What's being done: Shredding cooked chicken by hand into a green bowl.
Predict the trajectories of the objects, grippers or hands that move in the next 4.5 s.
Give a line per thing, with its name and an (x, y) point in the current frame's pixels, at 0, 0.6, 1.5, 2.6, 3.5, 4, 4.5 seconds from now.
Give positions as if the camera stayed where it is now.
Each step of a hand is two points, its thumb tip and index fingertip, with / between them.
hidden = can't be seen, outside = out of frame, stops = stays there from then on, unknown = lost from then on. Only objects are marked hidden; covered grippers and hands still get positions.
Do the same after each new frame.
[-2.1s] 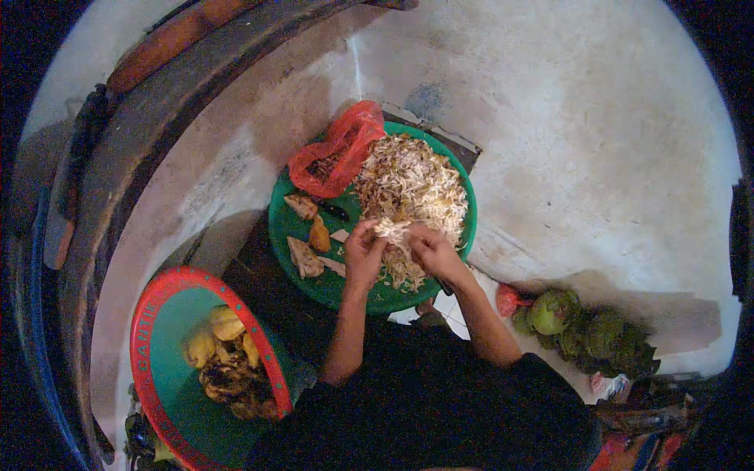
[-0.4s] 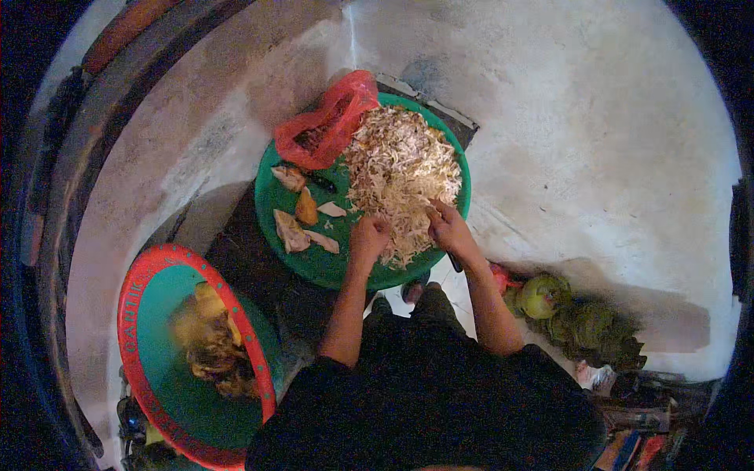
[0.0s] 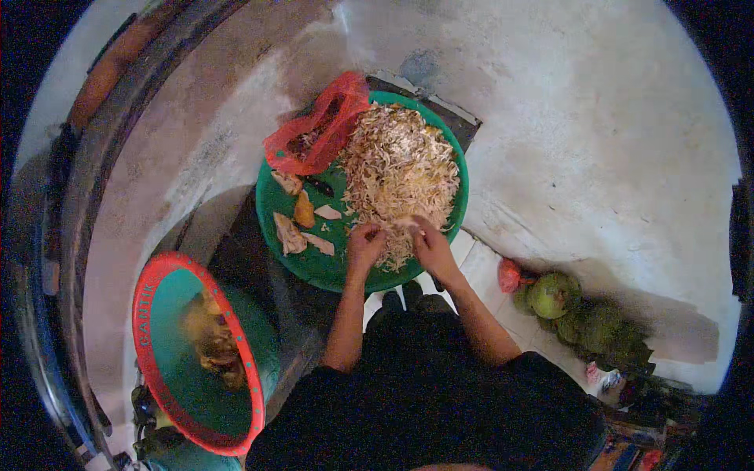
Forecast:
small black-handled knife: (437, 284) (440, 269) (442, 221) (446, 271) (428, 285) (435, 272) (442, 258)
ragged piece of cooked chicken: (375, 233) (385, 225) (378, 173) hidden hidden hidden hidden
short white chicken chunk: (328, 212) (328, 212) (328, 212) (378, 226) (347, 248) (358, 207) (376, 191)
left hand: (386, 231)/(383, 233) (377, 227)/(379, 220) (380, 189)/(382, 165) (370, 231)/(370, 226) (355, 243)/(351, 234) (366, 216)/(365, 215) (380, 200)/(378, 204)
right hand: (417, 230)/(417, 218) (402, 224)/(400, 213) (405, 172)/(399, 156) (409, 233)/(401, 214) (411, 227)/(413, 210) (383, 235)/(377, 213) (411, 201)/(404, 185)

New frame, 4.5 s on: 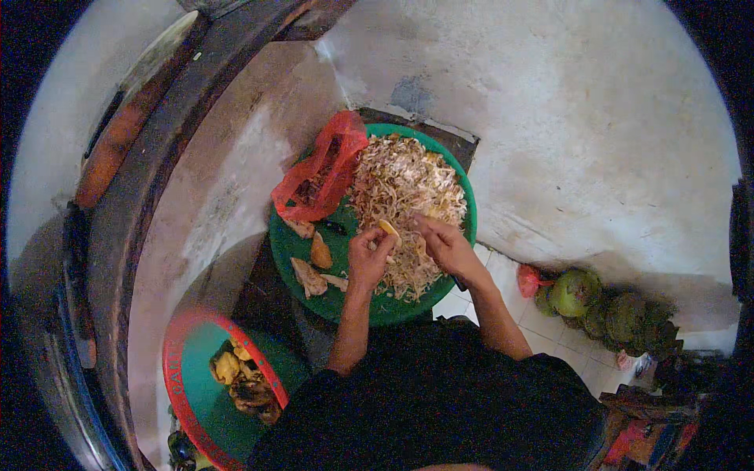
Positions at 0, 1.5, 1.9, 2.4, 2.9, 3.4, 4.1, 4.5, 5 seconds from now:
short white chicken chunk: (388, 230) (379, 229) (384, 230) (379, 228) (374, 227) (370, 228) (370, 227) (379, 238) (385, 252)
left hand: (393, 237)/(391, 241) (387, 235)/(385, 233) (388, 236)/(387, 237) (378, 231)/(379, 230) (377, 232)/(380, 231) (373, 232)/(376, 229) (377, 232)/(378, 230) (377, 237)/(380, 235) (382, 236)/(387, 235)
right hand: (422, 234)/(414, 219) (411, 238)/(401, 221) (410, 238)/(403, 222) (399, 237)/(396, 222) (403, 232)/(399, 220) (399, 240)/(395, 227) (398, 248)/(389, 227) (403, 237)/(401, 227) (400, 237)/(398, 228)

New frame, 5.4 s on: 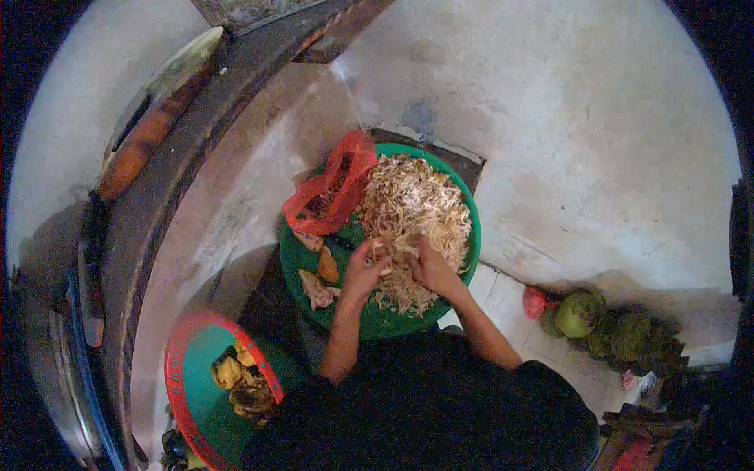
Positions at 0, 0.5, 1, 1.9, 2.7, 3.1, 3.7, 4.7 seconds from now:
short white chicken chunk: (379, 253) (368, 260) (357, 267) (394, 254) (394, 258) (393, 258) (385, 248) (392, 257)
left hand: (389, 255)/(382, 243) (358, 274)/(359, 276) (355, 268)/(357, 260) (398, 257)/(399, 245) (396, 260)/(389, 249) (394, 259)/(388, 249) (389, 253)/(383, 245) (394, 258)/(390, 250)
right hand: (411, 255)/(414, 243) (298, 346)/(270, 330) (204, 459)/(193, 451) (416, 264)/(411, 249) (419, 259)/(415, 247) (418, 259)/(414, 246) (404, 263)/(399, 249) (419, 253)/(415, 241)

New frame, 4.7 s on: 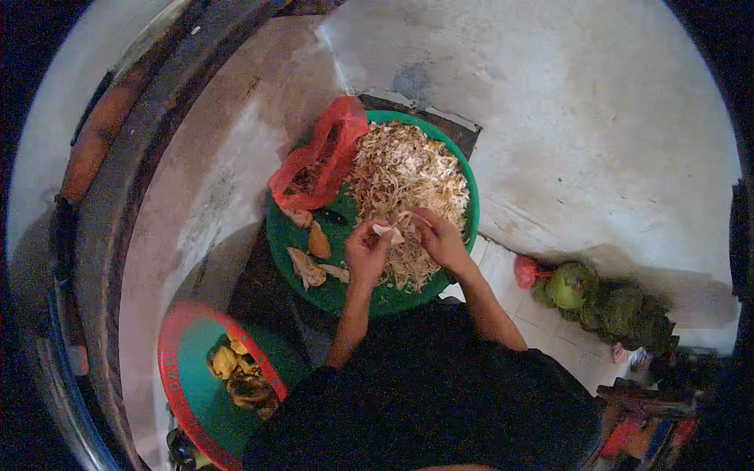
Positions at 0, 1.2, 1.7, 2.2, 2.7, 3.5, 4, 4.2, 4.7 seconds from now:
right hand: (417, 225)/(412, 213) (421, 224)/(416, 207) (417, 234)/(411, 218) (411, 241)/(402, 225) (419, 229)/(414, 214) (411, 236)/(405, 220) (412, 233)/(406, 221) (406, 241)/(398, 227) (403, 242)/(394, 235)

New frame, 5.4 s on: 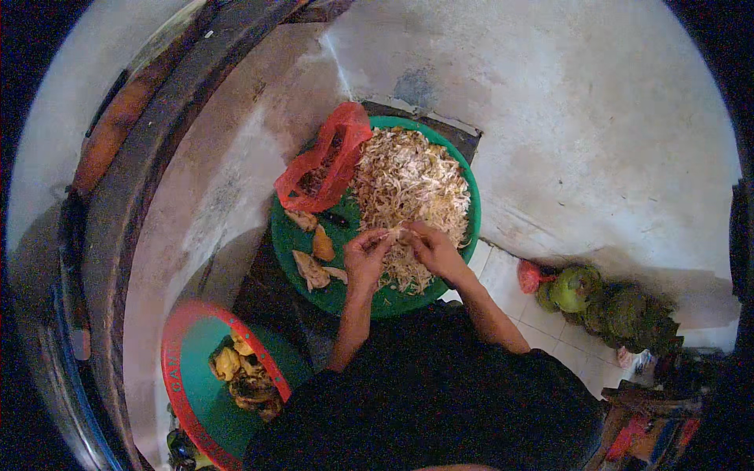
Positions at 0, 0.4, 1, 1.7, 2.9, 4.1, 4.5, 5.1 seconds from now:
long pale chicken strip: (336, 273) (336, 273) (341, 274) (391, 240) (377, 230) (380, 222) (386, 222) (379, 231)
left hand: (389, 240)/(385, 231) (386, 242)/(384, 232) (340, 277)/(331, 276) (392, 256)/(389, 250) (383, 239)/(377, 226) (384, 233)/(376, 220) (380, 232)/(371, 219) (376, 234)/(368, 223)
right hand: (408, 239)/(403, 228) (407, 238)/(403, 222) (430, 243)/(429, 220) (409, 252)/(400, 244) (405, 243)/(395, 227) (412, 227)/(405, 211) (403, 235)/(397, 218) (401, 243)/(391, 226)

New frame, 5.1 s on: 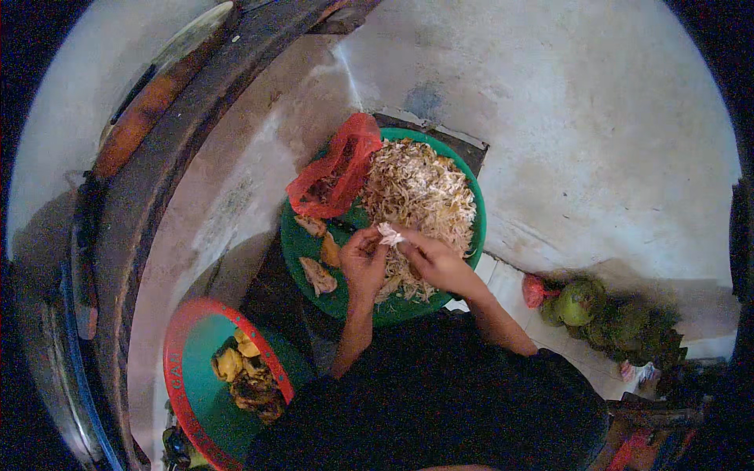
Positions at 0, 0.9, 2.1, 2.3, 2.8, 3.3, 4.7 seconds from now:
long pale chicken strip: (390, 234) (399, 221) (396, 232) (398, 237) (405, 243) hidden hidden
pale chicken sliver: (389, 288) hidden hidden hidden hidden hidden (381, 245)
left hand: (386, 239)/(378, 229) (390, 235)/(388, 230) (395, 243)/(394, 244) (398, 243)/(397, 247) (396, 246)/(397, 244) (395, 284)/(391, 266) (393, 247)/(392, 244)
right hand: (410, 249)/(401, 232) (417, 229)/(412, 209) (420, 237)/(416, 222) (419, 243)/(410, 227) (424, 248)/(417, 231) (439, 246)/(438, 235) (409, 265)/(406, 248)

